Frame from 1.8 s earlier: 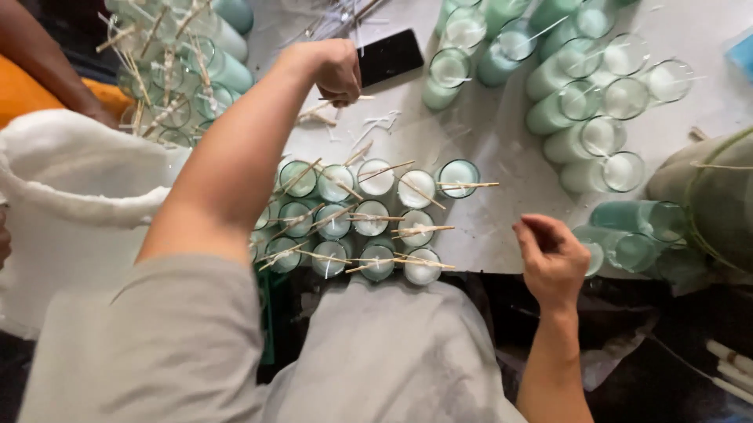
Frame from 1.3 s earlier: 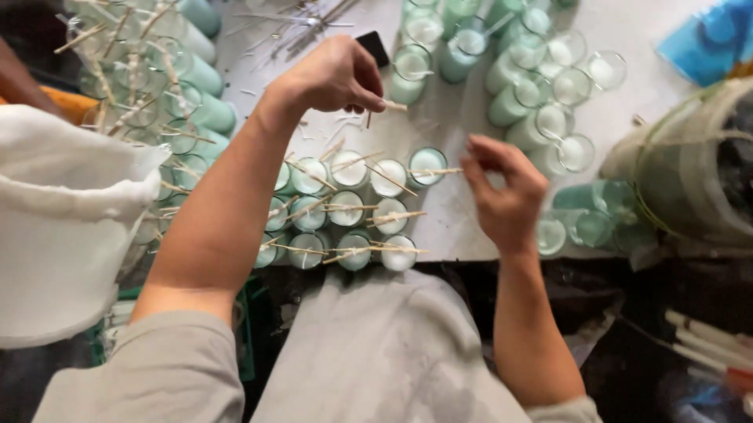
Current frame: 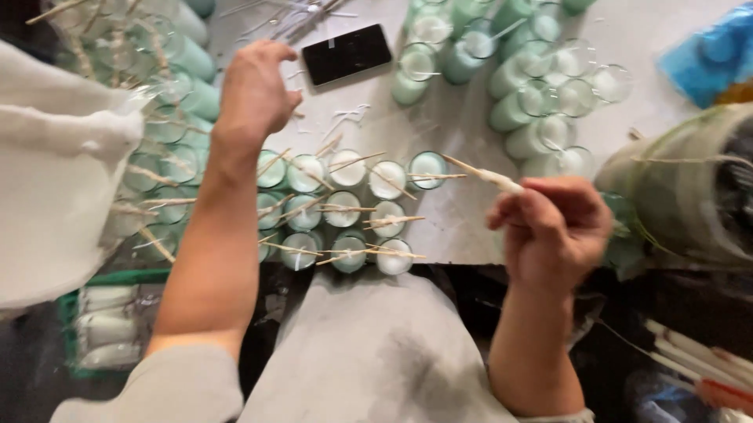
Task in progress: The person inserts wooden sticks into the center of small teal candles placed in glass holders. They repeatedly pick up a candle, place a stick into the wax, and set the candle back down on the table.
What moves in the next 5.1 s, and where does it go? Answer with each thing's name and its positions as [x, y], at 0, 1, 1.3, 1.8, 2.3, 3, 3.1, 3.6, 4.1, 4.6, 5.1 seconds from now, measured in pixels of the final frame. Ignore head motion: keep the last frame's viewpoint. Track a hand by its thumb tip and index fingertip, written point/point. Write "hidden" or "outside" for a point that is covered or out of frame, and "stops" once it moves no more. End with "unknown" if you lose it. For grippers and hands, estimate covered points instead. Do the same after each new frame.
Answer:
pale candle in glass holder: [567, 165] [567, 165] [567, 165] [567, 165] [567, 165] [567, 165] [571, 167] [477, 237] [480, 246] stops
wax-coated wooden stick: [492, 179] [424, 115] [385, 111] [442, 171] [485, 225] [576, 261] [575, 276] [543, 286] [494, 255] [480, 245] [480, 248]
thin wooden stick: hidden [312, 122] [280, 147] stops
left hand: [302, 97]/[295, 57] [341, 92]/[324, 90] [383, 77]/[379, 72] [376, 135]/[378, 140] [510, 206]/[497, 192] [600, 215]/[579, 216] [569, 194]/[598, 170] [461, 247]/[455, 252] [467, 238]/[460, 243] [464, 239]/[490, 224] [479, 222]/[479, 205]
right hand: [526, 192]/[529, 188] [431, 111]/[432, 102] [381, 120]/[381, 103] [449, 181]/[447, 181] [491, 241]/[487, 234] [589, 271]/[591, 263] [592, 285]/[594, 280] [561, 300]/[557, 296] [510, 273]/[507, 268] [479, 241]/[485, 240] [470, 266]/[479, 259]

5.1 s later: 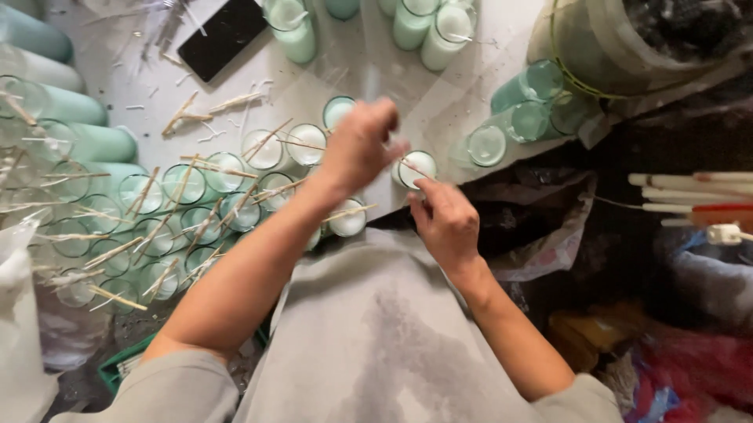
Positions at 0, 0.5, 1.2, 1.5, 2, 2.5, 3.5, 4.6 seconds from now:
pale candle in glass holder: [414, 170] [392, 166] [383, 171] [370, 167] [360, 166] stops
wax-coated wooden stick: [418, 172] [404, 166] [395, 172] [378, 165] [368, 165] [362, 164] stops
split wooden stick: outside outside outside hidden hidden hidden hidden [434, 121]
left hand: [403, 146]/[392, 128] [162, 96]/[158, 85] [151, 126]/[147, 102] [191, 163]/[186, 142] [212, 174]/[206, 154] [221, 107]/[222, 109] [240, 125]/[239, 114] [430, 102]/[429, 86]
right hand: [410, 193]/[415, 182] [400, 187]/[397, 181] [399, 184]/[388, 183] [384, 172]/[371, 172] [374, 172]/[359, 170] [383, 179]/[381, 173] outside [425, 132]/[431, 110]

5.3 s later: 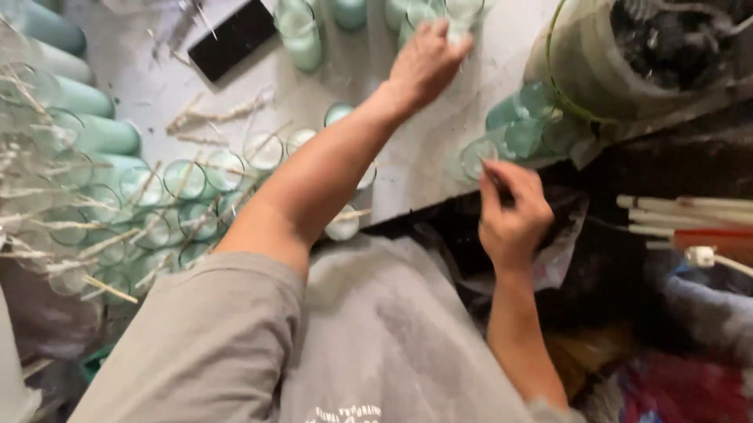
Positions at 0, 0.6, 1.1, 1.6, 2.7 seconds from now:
pale candle in glass holder: [454, 42] [417, 173] [413, 173] [413, 173] [398, 187]
split wooden stick: [484, 163] [469, 198] [417, 166] [411, 162] [412, 193]
left hand: [450, 52]/[462, 41] [409, 205]/[420, 185] [404, 164]/[402, 162] [397, 161]/[401, 165] [389, 109]/[365, 112]
right hand: [486, 172]/[487, 167] [474, 207]/[473, 202] [427, 177]/[423, 173] [407, 162]/[409, 147] [407, 208]/[402, 207]

